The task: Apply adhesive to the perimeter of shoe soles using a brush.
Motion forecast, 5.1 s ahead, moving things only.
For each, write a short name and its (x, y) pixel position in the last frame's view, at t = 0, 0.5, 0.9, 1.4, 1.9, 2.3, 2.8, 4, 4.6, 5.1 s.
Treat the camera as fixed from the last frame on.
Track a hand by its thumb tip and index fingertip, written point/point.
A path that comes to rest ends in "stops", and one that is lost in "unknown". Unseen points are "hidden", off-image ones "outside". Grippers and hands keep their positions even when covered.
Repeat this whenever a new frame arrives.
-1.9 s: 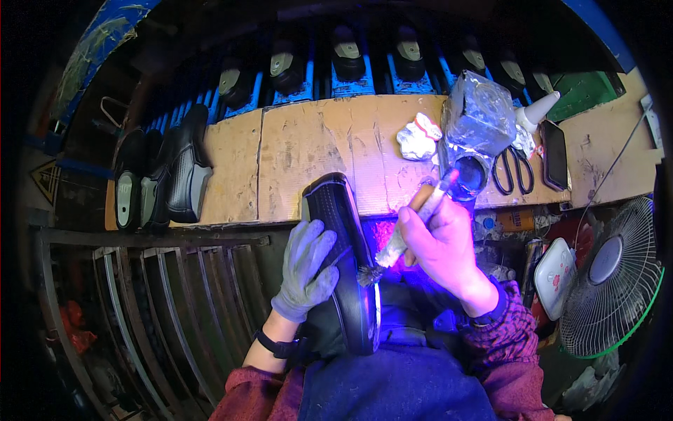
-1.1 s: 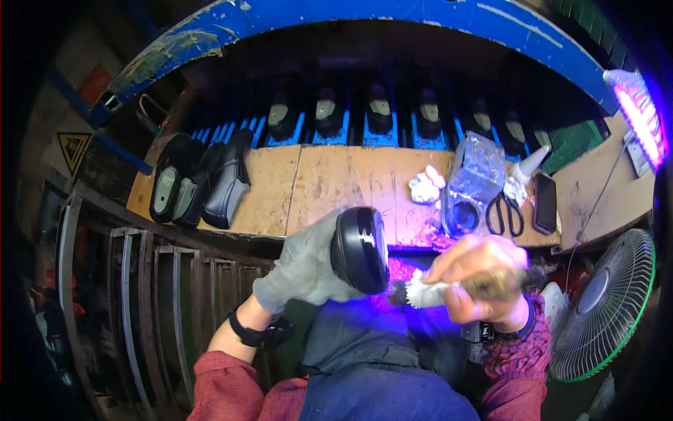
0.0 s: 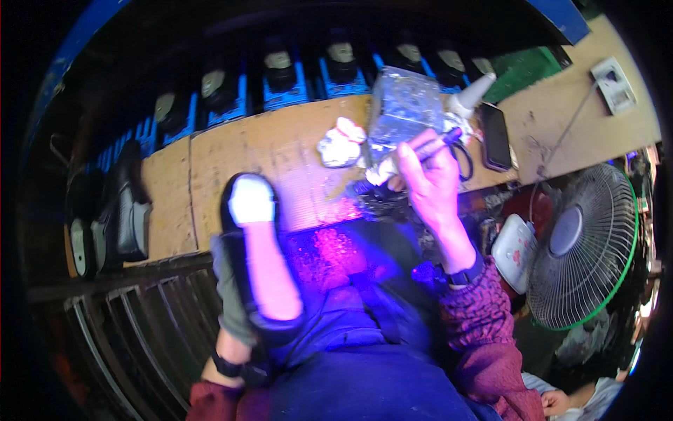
adhesive brush: (412, 158) (428, 164) (366, 221) (319, 186) (289, 297) (311, 296) (301, 180) (396, 180) (445, 155) (445, 158)
black shoe on a last: (261, 258) (280, 240) (276, 238) (275, 239) (260, 222) (227, 242) (227, 242) (185, 197) (152, 111) (150, 117)
black shoe on a last: (130, 203) (130, 203) (130, 203) (130, 203) (130, 203) (130, 203) (130, 203) (130, 203) (137, 205) (144, 207)
left hand: (240, 240)/(267, 236) (257, 254)/(279, 237) (274, 254)/(289, 237) (270, 250)/(290, 240) (243, 246)/(265, 219) (272, 264)/(253, 230) (208, 246)/(234, 223) (171, 199)/(198, 188) (162, 87)/(145, 80) (148, 182)/(138, 177)
right hand: (395, 149)/(400, 161) (418, 155)/(429, 164) (371, 194)/(373, 204) (291, 183)/(311, 191) (266, 323)/(289, 303) (291, 324)/(268, 316) (293, 196)/(290, 177) (404, 151)/(406, 163) (470, 121)/(463, 139) (441, 150)/(442, 152)

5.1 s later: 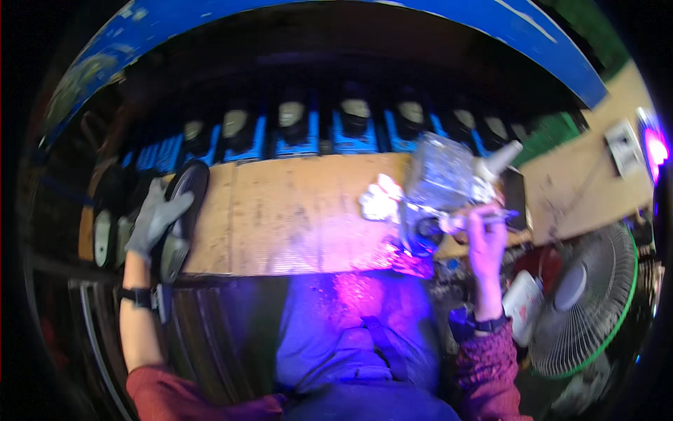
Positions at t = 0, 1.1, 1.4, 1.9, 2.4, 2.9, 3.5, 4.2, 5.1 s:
adhesive brush: (471, 221) (467, 249) (365, 237) (332, 207) (361, 273) (411, 349) (440, 311) (394, 296) (358, 215)
black shoe on a last: (181, 219) (299, 285) (313, 316) (313, 319) (313, 320) (316, 316) (316, 305) (319, 293) (318, 280)
left hand: (191, 197)/(179, 188) (280, 280)/(270, 250) (311, 334)/(298, 298) (314, 348)/(301, 309) (312, 338)/(298, 300) (304, 313)/(306, 304) (328, 370)/(306, 282) (319, 316)/(325, 281) (313, 295)/(324, 281)
right hand: (468, 214)/(469, 216) (462, 243)/(453, 246) (373, 222)/(375, 229) (325, 194)/(331, 204) (350, 257)/(356, 265) (376, 355)/(390, 353) (444, 288)/(443, 286) (383, 297)/(391, 284) (346, 207)/(358, 220)

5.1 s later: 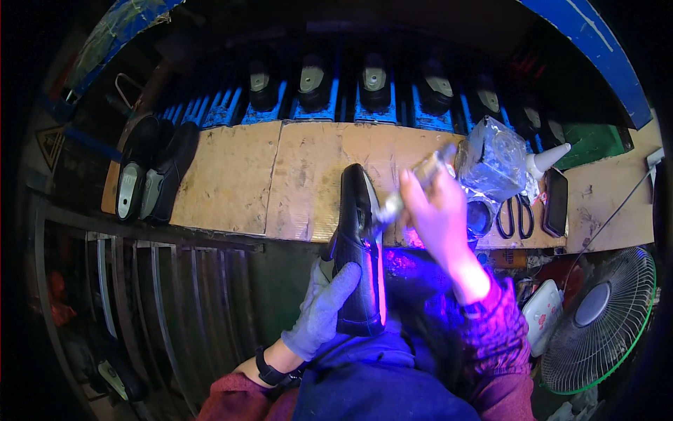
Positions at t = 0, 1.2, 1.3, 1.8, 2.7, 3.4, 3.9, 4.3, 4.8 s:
adhesive brush: (412, 186) (393, 319) (391, 330) (413, 283) (442, 210) (472, 191) (433, 169) (397, 244) (423, 229)
black shoe on a last: (359, 250) (351, 252) (349, 252) (306, 242) (341, 243) (330, 255) (297, 262) (315, 261) (320, 250)
left hand: (353, 266)/(364, 253) (344, 268)/(369, 248) (347, 274)/(362, 244) (333, 279)/(327, 244) (348, 284)/(319, 243) (331, 276)/(319, 243) (290, 281)/(279, 260) (321, 294)/(296, 256) (323, 283)/(298, 249)
right hand: (401, 176)/(411, 192) (364, 329)/(389, 320) (364, 343)/(388, 330) (391, 306)/(374, 293) (433, 193)/(436, 201) (482, 169)/(472, 180) (446, 142)/(444, 156) (383, 226)/(394, 238) (407, 218)/(413, 226)

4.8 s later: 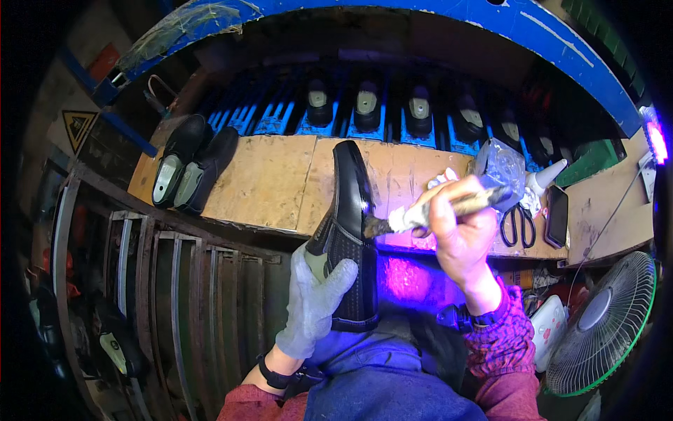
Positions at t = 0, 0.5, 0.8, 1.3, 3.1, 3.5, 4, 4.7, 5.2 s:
adhesive brush: (436, 210) (412, 263) (397, 279) (442, 249) hidden hidden hidden (501, 226) (459, 230)
black shoe on a last: (350, 237) (339, 229) (322, 225) (308, 225) hidden hidden hidden hidden hidden
black shoe on a last: hidden hidden hidden hidden (193, 142) (319, 177) (318, 172) (358, 233) (362, 271)
left hand: (352, 263)/(330, 238) (312, 223)/(351, 229) (346, 249)/(332, 211) (304, 244)/(321, 223) (200, 143)/(182, 146) (329, 190)/(308, 174) (326, 190)/(322, 157) (361, 233)/(341, 188) (358, 287)/(350, 247)
right hand: (424, 200)/(428, 209) (379, 277)/(391, 262) (374, 304)/(376, 274) (410, 279)/(395, 262) (474, 167)/(476, 166) (483, 175)/(484, 174) (509, 205)/(508, 200) (496, 222)/(498, 217) (464, 218)/(461, 222)

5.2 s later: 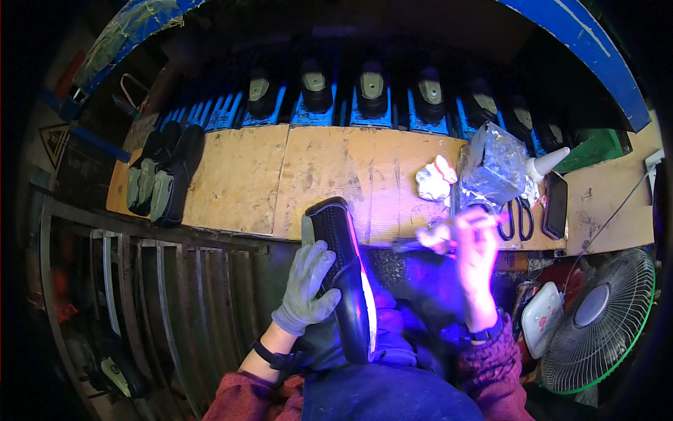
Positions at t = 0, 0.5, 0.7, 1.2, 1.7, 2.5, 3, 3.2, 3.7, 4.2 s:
adhesive brush: (452, 230) (381, 175) (379, 174) (418, 256) (444, 302) (510, 272) (448, 274) (484, 244) (516, 233) (400, 173)
black shoe on a last: (345, 278) (342, 277) (342, 278) (345, 280) (351, 278) (363, 283) (355, 274) (354, 270) (354, 246) (355, 246)
left hand: (342, 294)/(330, 253) (346, 313)/(336, 267) (348, 313)/(339, 268) (344, 288)/(333, 248) (347, 279)/(346, 257) (359, 343)/(357, 254) (349, 294)/(364, 261) (331, 239)/(358, 244) (329, 257)/(357, 247) (336, 258)/(362, 251)
right hand: (457, 217)/(454, 222) (374, 164)/(381, 175) (371, 164)/(378, 174) (400, 250)/(406, 255) (421, 299)/(429, 297) (511, 261)/(517, 255) (425, 276)/(436, 265) (480, 239)/(479, 240) (512, 224)/(509, 228) (390, 171)/(399, 182)

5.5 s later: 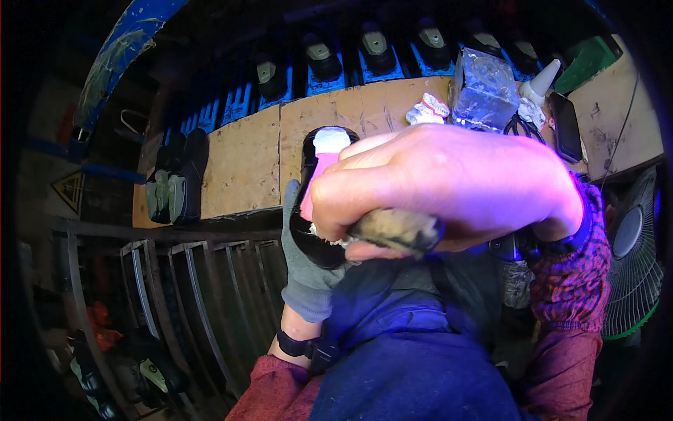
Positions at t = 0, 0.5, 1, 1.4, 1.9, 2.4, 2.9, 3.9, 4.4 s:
adhesive brush: (381, 230) (395, 106) (330, 191) (294, 242) (434, 111) (384, 38) (399, 154) (515, 137) (499, 145)
black shoe on a last: (318, 196) (312, 198) (265, 178) (264, 181) (291, 173) (337, 187) (316, 180) (242, 92) (242, 92)
black shoe on a last: (188, 177) (188, 177) (188, 177) (188, 177) (188, 177) (188, 177) (188, 177) (206, 178) (216, 178)
crumpled white rag: (427, 111) (421, 108) (417, 106) (294, 181) (416, 136) (412, 132) stops
left hand: (372, 228)/(340, 179) (324, 211)/(332, 191) (276, 192)/(277, 172) (302, 193)/(287, 171) (291, 200)/(288, 183) (343, 235)/(313, 204) (310, 208)/(308, 184) (209, 132)/(186, 139) (227, 188)/(196, 155)
right hand: (364, 257)/(353, 234) (386, 126)/(376, 110) (410, 116)/(415, 110) (307, 234)/(298, 211) (417, 120)/(421, 109) (384, 18)/(388, 27) (388, 148)/(404, 140) (523, 119)/(523, 122) (492, 141)/(496, 137)

